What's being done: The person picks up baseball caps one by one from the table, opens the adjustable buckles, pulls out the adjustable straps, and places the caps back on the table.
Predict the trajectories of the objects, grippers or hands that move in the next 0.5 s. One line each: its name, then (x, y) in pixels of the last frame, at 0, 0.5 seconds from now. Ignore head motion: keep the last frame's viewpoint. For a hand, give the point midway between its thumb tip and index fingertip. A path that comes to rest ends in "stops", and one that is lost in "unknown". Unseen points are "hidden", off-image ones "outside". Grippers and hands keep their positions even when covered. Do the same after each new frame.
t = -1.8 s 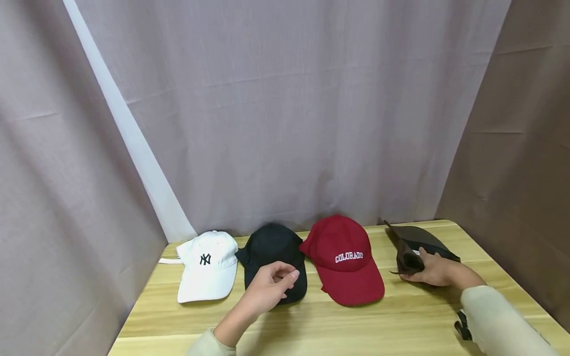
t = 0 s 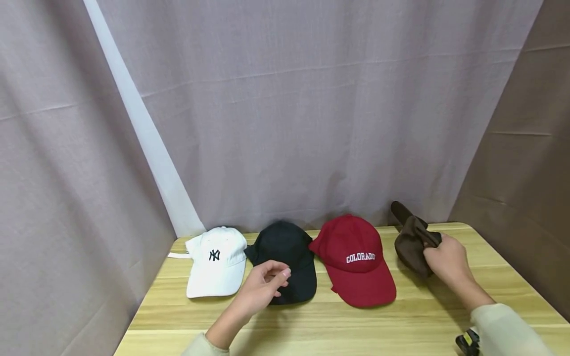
brown baseball cap: (414, 243) (372, 223)
right hand: (438, 247) (389, 228)

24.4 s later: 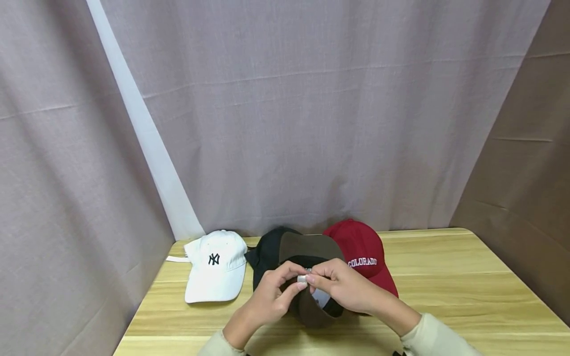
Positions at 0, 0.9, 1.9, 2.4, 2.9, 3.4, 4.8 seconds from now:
left hand: (316, 278) (317, 280) (315, 279) (315, 279) (319, 284) (315, 279) (303, 280)
right hand: (318, 286) (319, 287) (317, 288) (318, 288) (318, 291) (318, 286) (344, 256)

